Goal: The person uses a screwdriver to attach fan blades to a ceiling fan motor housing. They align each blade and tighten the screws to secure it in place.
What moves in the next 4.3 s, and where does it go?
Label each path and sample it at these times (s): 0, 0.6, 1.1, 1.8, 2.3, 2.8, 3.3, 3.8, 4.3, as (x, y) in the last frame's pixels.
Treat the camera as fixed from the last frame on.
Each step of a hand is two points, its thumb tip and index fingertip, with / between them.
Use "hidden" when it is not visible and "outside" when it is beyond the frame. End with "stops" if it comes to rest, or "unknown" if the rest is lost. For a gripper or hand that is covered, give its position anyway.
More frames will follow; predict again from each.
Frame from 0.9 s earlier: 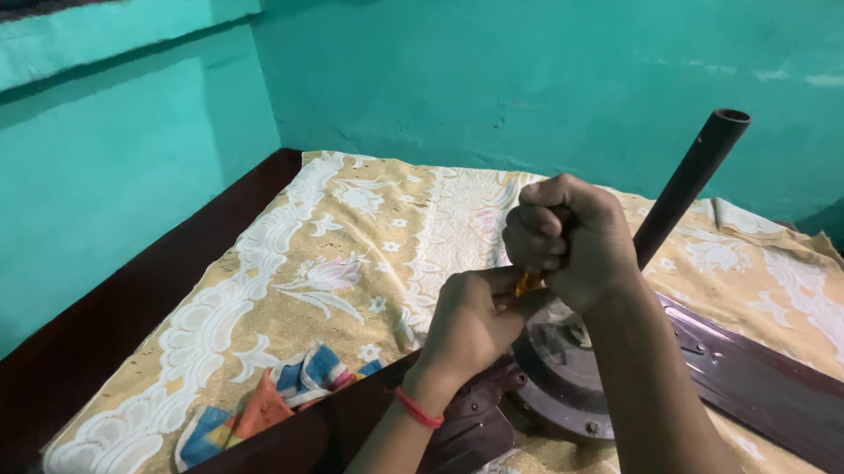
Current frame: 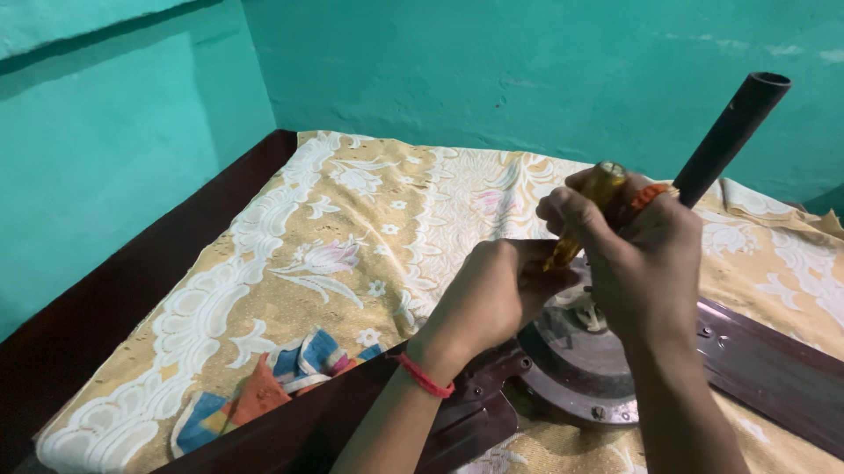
left hand: (570, 279)/(572, 260) (554, 278)/(563, 256) (556, 276)/(566, 254) (550, 267)/(558, 251) (552, 276)/(564, 265) (550, 275)/(561, 263) (553, 279)/(567, 257) (546, 276)/(555, 263) (553, 271)/(546, 247)
right hand: (571, 196)/(565, 192) (575, 188)/(569, 200) (569, 191)/(567, 204) (559, 184)/(567, 198) (556, 189)/(574, 206) (554, 185)/(571, 194) (566, 187)/(574, 202) (558, 185)/(564, 198) (562, 190)/(548, 170)

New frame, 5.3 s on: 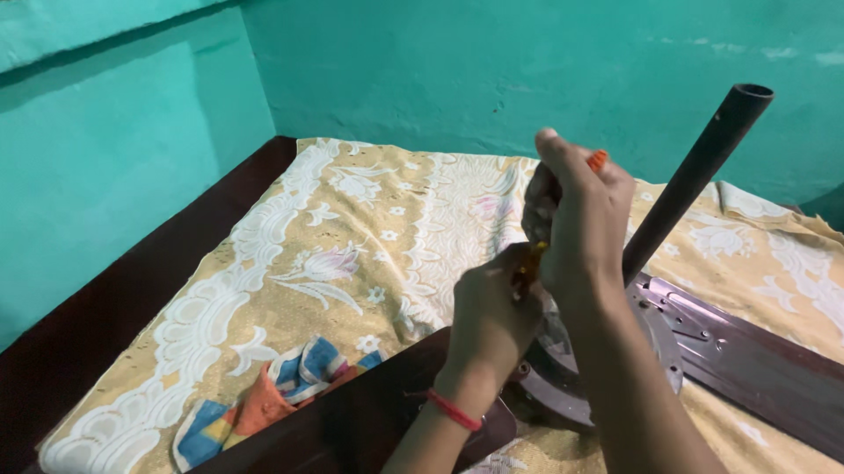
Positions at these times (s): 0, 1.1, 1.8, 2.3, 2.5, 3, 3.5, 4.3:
yellow-handled screwdriver: (541, 244) (536, 255) (549, 258) (551, 259) (551, 259) (550, 261) (546, 257) (556, 249)
left hand: (535, 276)/(543, 252) (530, 289)/(541, 260) (535, 286)/(549, 264) (541, 293)/(549, 269) (541, 297)/(550, 266) (541, 291)/(548, 270) (546, 284)/(549, 267) (537, 283)/(546, 261)
right hand: (549, 141)/(554, 190) (563, 139)/(565, 191) (589, 146)/(592, 187) (591, 148)/(593, 187) (593, 149)/(594, 190) (593, 150)/(594, 188) (579, 149)/(581, 199) (560, 170)/(578, 197)

